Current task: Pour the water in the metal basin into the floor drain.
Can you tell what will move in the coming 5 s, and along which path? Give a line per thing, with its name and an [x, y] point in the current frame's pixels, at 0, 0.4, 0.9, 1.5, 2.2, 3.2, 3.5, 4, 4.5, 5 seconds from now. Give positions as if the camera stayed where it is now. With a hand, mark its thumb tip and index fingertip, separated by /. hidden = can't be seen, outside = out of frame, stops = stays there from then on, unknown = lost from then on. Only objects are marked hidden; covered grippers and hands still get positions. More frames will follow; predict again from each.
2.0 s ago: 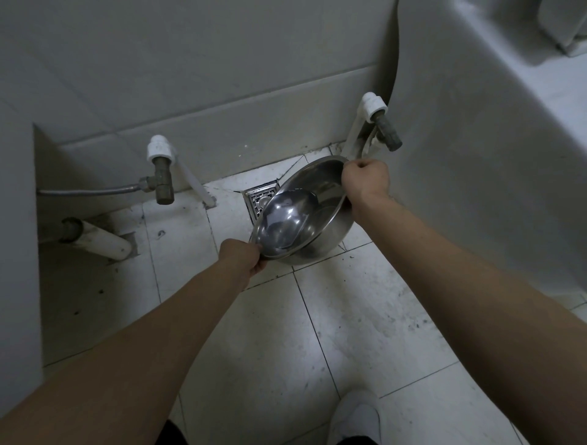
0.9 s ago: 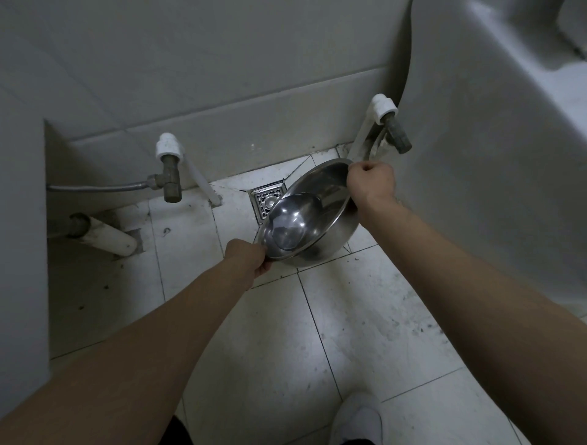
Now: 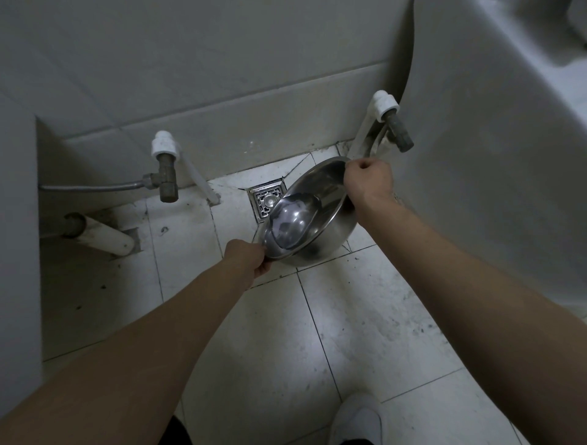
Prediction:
right hand: [354, 164]/[343, 172] [353, 164]/[342, 173] [351, 163]/[342, 171] [345, 155]/[336, 163] [344, 152]/[335, 159] [342, 150]/[331, 159] [341, 149]/[331, 157] [339, 146]/[327, 156] [335, 144]/[327, 155] [335, 141]/[327, 155]

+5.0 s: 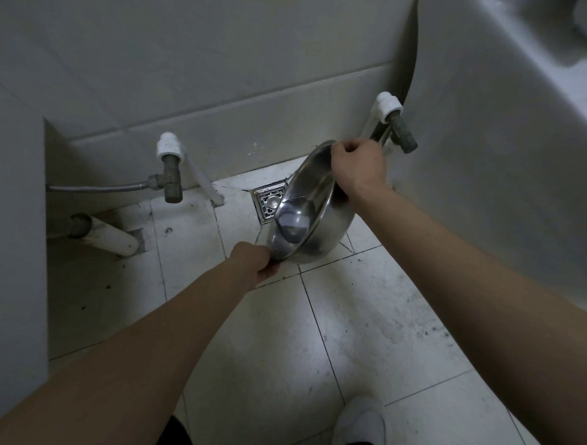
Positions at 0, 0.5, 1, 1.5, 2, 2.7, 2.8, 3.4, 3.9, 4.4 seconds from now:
left hand: [276, 255]/[274, 256] [267, 250]/[274, 248] [267, 248]/[273, 249] [266, 248]/[273, 249] [266, 249]/[275, 249] [268, 252]/[277, 253] [269, 252]/[277, 252] [269, 252]/[277, 252] [271, 252]/[279, 253] [276, 254]/[284, 255]
right hand: [339, 142]/[330, 156] [336, 139]/[327, 150] [335, 136]/[325, 150] [333, 134]/[323, 147] [332, 134]/[325, 150] [328, 134]/[318, 150] [325, 134]/[316, 150] [319, 133]/[309, 147] [316, 130]/[307, 143] [314, 130]/[309, 147]

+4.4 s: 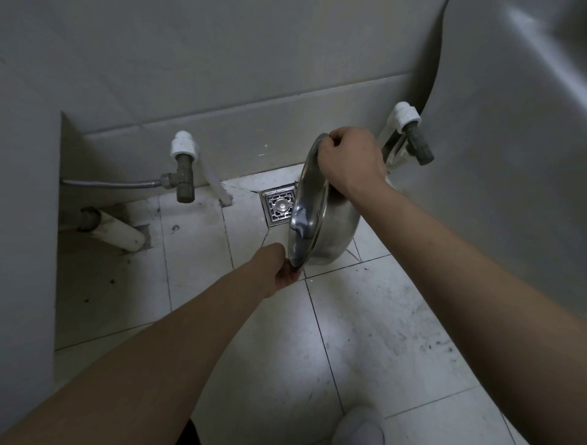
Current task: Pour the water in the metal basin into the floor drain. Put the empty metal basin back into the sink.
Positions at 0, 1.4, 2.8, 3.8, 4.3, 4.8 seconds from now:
round stainless steel basin: [320, 202] [320, 200] [318, 203] [313, 211] [307, 213] [305, 210]
left hand: [283, 259]/[292, 260] [283, 256]/[290, 259] [286, 258]/[289, 260] [260, 244]/[264, 249] [246, 232]/[252, 231] [239, 217]/[242, 217]
right hand: [331, 137]/[325, 154] [320, 136]/[318, 153] [340, 149]/[334, 152] [373, 197]/[364, 192] [372, 225]/[363, 220] [376, 214]/[366, 223]

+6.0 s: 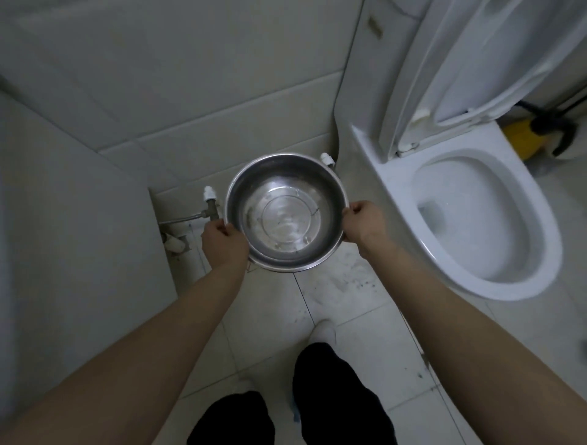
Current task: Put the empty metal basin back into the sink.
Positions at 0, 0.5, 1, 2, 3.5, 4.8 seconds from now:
round stainless steel basin: [286, 213] [267, 185] hidden hidden hidden hidden
left hand: [225, 226]/[224, 223] [135, 186]/[149, 195] unknown
right hand: [350, 212]/[344, 218] [394, 200]/[396, 209] unknown

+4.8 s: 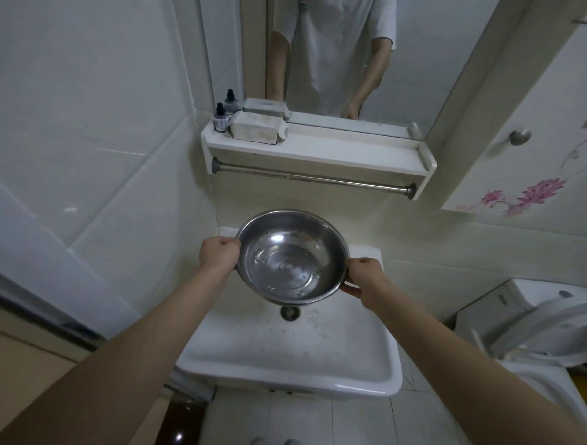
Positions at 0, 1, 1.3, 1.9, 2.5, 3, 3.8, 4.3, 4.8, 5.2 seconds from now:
round stainless steel basin: [292, 257] [286, 301] [285, 308] [284, 313] stops
left hand: [235, 249]/[243, 248] [231, 299]/[237, 296] [230, 307]/[236, 303] [232, 313]/[239, 316] [244, 313]/[246, 314] [247, 311]/[248, 315] stops
right hand: [345, 266]/[339, 265] [336, 309]/[330, 309] [333, 316]/[328, 315] [329, 317]/[327, 316] [326, 322]/[325, 321] stops

